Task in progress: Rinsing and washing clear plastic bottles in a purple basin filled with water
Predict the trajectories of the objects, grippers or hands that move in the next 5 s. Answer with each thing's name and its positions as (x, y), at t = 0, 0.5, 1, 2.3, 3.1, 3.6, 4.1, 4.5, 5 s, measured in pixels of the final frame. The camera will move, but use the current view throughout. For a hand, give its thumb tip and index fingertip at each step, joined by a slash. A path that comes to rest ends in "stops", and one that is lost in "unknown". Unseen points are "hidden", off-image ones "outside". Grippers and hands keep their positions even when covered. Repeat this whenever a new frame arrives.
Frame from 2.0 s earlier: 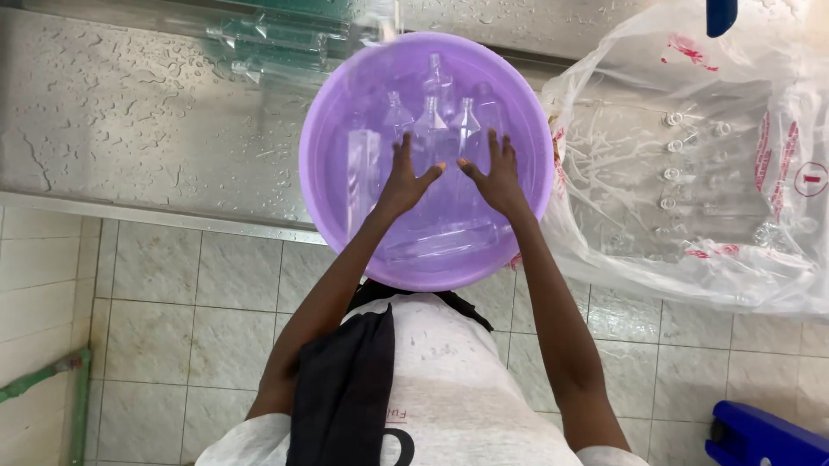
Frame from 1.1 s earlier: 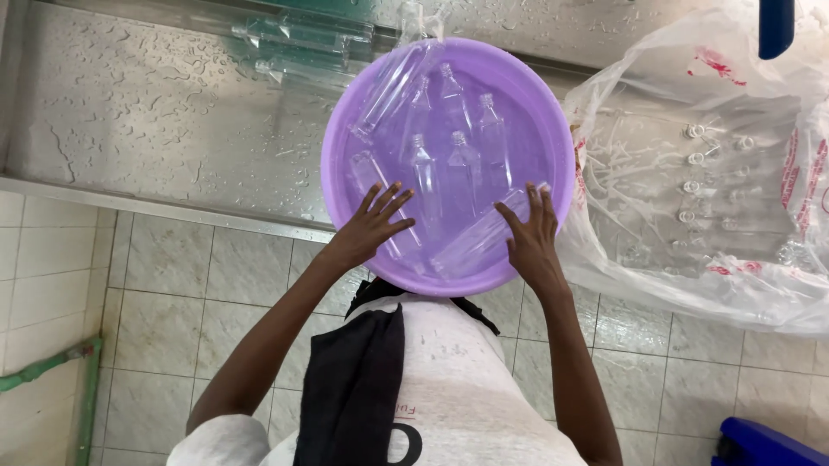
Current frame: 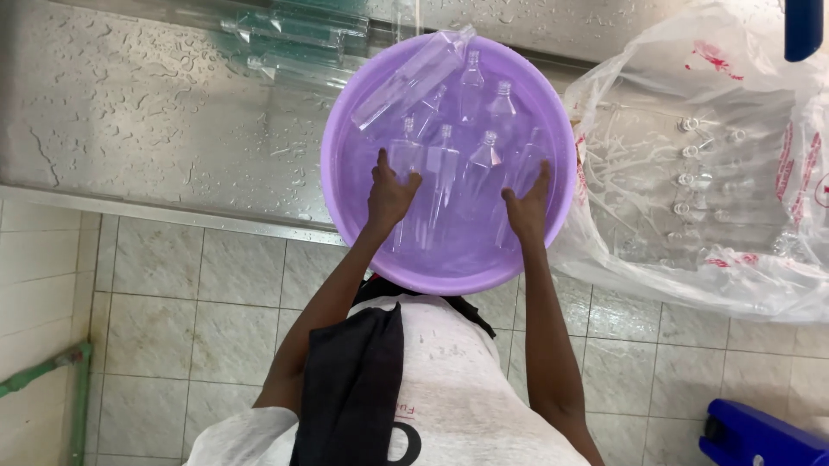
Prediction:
clear plastic bottle: (521, 188) (508, 171) stops
left hand: (418, 176)/(383, 152) (408, 160)/(379, 166) (406, 153)/(377, 163) (414, 151)/(381, 144) stops
right hand: (503, 193)/(546, 160) (489, 178)/(523, 137) (469, 174)/(513, 137) (475, 174)/(519, 141) stops

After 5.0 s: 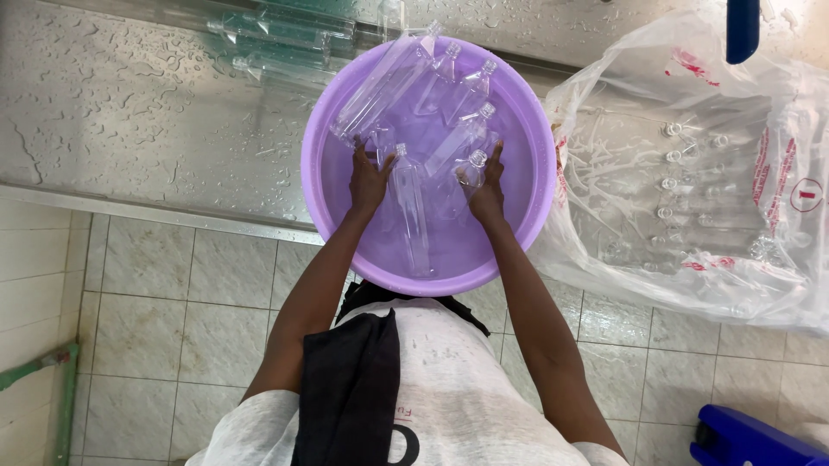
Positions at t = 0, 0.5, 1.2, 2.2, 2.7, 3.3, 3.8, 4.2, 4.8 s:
clear plastic bottle: (381, 175) (382, 173) (406, 151) (426, 247) (422, 205) (455, 277) (462, 265) (445, 243) (375, 224)
clear plastic bottle: (484, 175) (485, 176) (520, 142) (484, 253) (480, 212) (514, 277) (507, 261) (479, 236) (459, 247)
left hand: (398, 152)/(364, 141) (396, 152)/(358, 133) (428, 163)/(395, 107) (427, 204)/(410, 191) (405, 170)/(403, 173) (443, 233)/(424, 222) (449, 240)/(416, 218) (414, 209)/(416, 207) (351, 181)/(383, 197)
right hand: (457, 171)/(506, 143) (457, 169)/(505, 142) (497, 160)/(555, 112) (517, 199)/(509, 197) (514, 242)/(486, 240) (541, 281)/(537, 241) (540, 250)/(524, 234) (511, 262)/(495, 247) (469, 218)/(425, 215)

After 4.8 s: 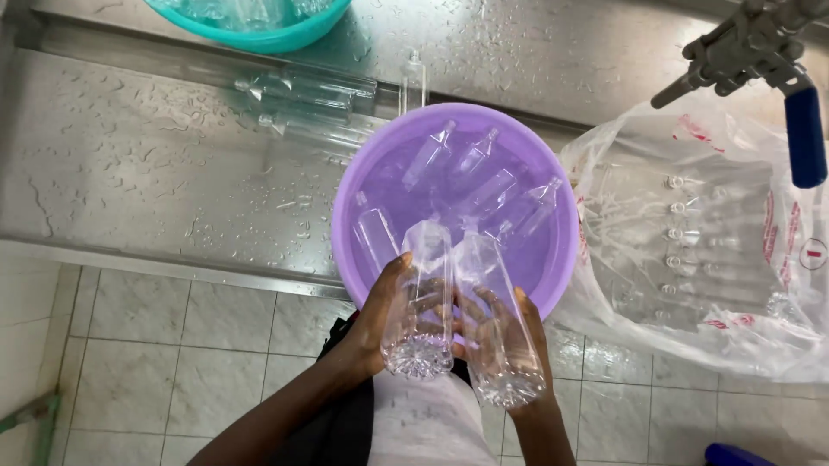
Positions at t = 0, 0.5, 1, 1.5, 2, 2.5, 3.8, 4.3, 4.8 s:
clear plastic bottle: (422, 298) (400, 283) (328, 254) (273, 130) (309, 223) stops
clear plastic bottle: (497, 315) (491, 318) (452, 298) (327, 143) (373, 130) stops
clear plastic bottle: (377, 239) (377, 239) (377, 239) (377, 239) (377, 239) (395, 237) (401, 211) stops
clear plastic bottle: (485, 256) (485, 256) (485, 256) (485, 256) (485, 256) (470, 272) (504, 275) stops
left hand: (403, 258)/(420, 264) (367, 227)/(399, 241) (249, 289)/(306, 205) (262, 88)/(268, 122) (318, 201)/(331, 202) (414, 236)/(375, 224) (424, 229)/(387, 208) stops
right hand: (518, 294)/(467, 286) (464, 292)/(467, 343) (470, 270)/(409, 291) (310, 124)/(363, 119) (475, 270)/(492, 267) (457, 271)/(499, 264) (510, 284)/(508, 280) stops

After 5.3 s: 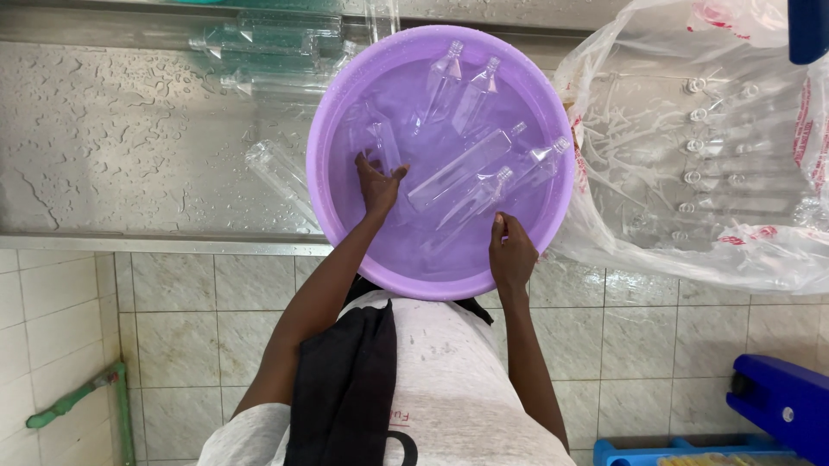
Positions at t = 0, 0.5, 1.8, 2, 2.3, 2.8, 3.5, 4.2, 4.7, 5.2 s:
clear plastic bottle: (381, 153) (382, 154) (382, 154) (382, 154) (382, 153) (383, 141) (431, 176) (445, 216) (419, 215) (406, 223)
clear plastic bottle: (468, 211) (468, 211) (468, 211) (468, 211) (468, 211) (461, 223) (512, 226) (532, 243) (474, 230) (415, 269)
left hand: (407, 167)/(364, 151) (406, 166)/(363, 153) (405, 167)/(365, 151) (407, 168)/(367, 151) (407, 167)/(362, 150) (409, 167)/(363, 138) (434, 158)/(416, 145) (423, 177)/(388, 168) (425, 182)/(416, 174) (424, 193)/(429, 180)
right hand: (498, 218)/(496, 214) (498, 218)/(496, 215) (496, 219)/(495, 217) (495, 219)/(495, 217) (495, 219)/(495, 217) (451, 228)/(462, 227) (507, 186)/(473, 186) (519, 214)/(490, 210) (501, 194)/(474, 194) (491, 243)/(465, 230)

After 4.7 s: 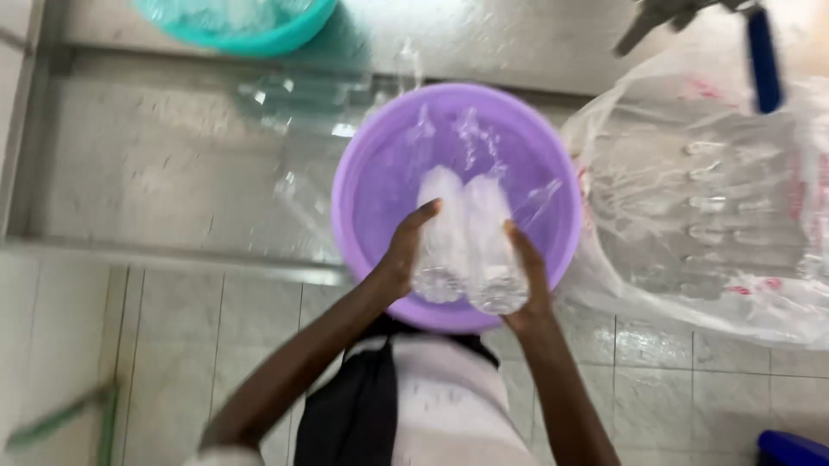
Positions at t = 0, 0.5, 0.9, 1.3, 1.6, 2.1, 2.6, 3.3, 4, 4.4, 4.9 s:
clear plastic bottle: (440, 236) (407, 253) (389, 281) (368, 254) (350, 265) (312, 236) (258, 215) (224, 222) (214, 63) stops
clear plastic bottle: (494, 246) (477, 259) (499, 288) (469, 263) (458, 283) (474, 273) (463, 261) (312, 223) (321, 183) stops
clear plastic bottle: (474, 192) (474, 192) (474, 192) (474, 192) (474, 192) (474, 192) (474, 192) (474, 192) (474, 192) (475, 206) (453, 235)
clear plastic bottle: (536, 205) (536, 205) (536, 205) (536, 205) (536, 205) (536, 205) (536, 205) (536, 205) (536, 205) (498, 229) (496, 247)
left hand: (445, 211)/(435, 206) (442, 224)/(447, 214) (438, 256)/(415, 239) (421, 228)/(424, 220) (405, 225)/(412, 222) (383, 216)/(409, 220) (365, 201)/(411, 216) (245, 212)/(273, 219) (376, 175)/(377, 156) (492, 214)/(472, 183) (450, 216)/(446, 225)
right hand: (515, 226)/(489, 227) (506, 269)/(480, 257) (384, 250)/(402, 238) (511, 247)/(505, 224) (463, 341)/(492, 267) (514, 255)/(441, 251) (498, 246)/(427, 240) (335, 222)/(351, 205) (465, 223)/(499, 213) (486, 227)/(517, 234) (521, 245)/(512, 239)

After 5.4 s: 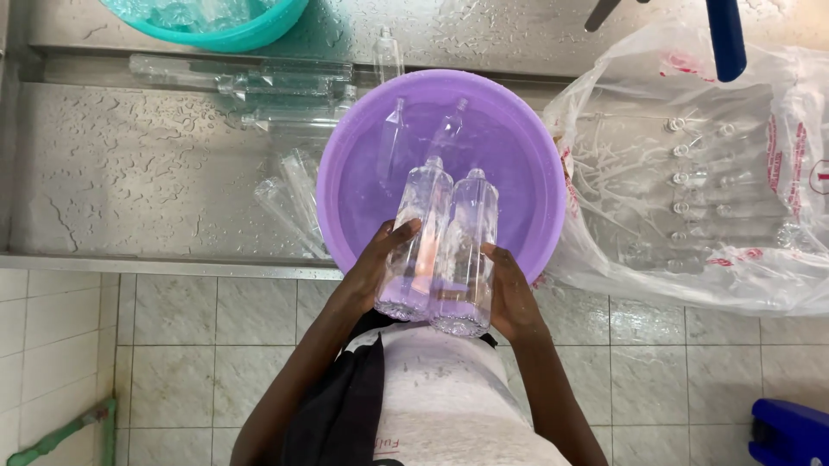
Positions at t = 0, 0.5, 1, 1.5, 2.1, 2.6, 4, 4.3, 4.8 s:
clear plastic bottle: (414, 241) (411, 243) (412, 250) (413, 214) (434, 261) (416, 253) (370, 228) (361, 226) (325, 218)
clear plastic bottle: (465, 254) (463, 256) (466, 262) (461, 223) (508, 270) (451, 257) (446, 234) (433, 234) (399, 217)
left hand: (412, 224)/(408, 225) (409, 236)/(402, 228) (411, 239)/(405, 225) (419, 206)/(422, 199) (439, 233)/(411, 211) (428, 225)/(407, 219) (361, 196)/(399, 201) (349, 190)/(398, 197) (318, 186)/(386, 196)
right hand: (495, 248)/(487, 246) (490, 263)/(487, 255) (485, 260)/(471, 257) (499, 280)/(479, 277) (529, 260)/(518, 248) (472, 272)/(488, 250) (511, 221)/(439, 215) (503, 224)/(432, 220) (475, 214)/(404, 214)

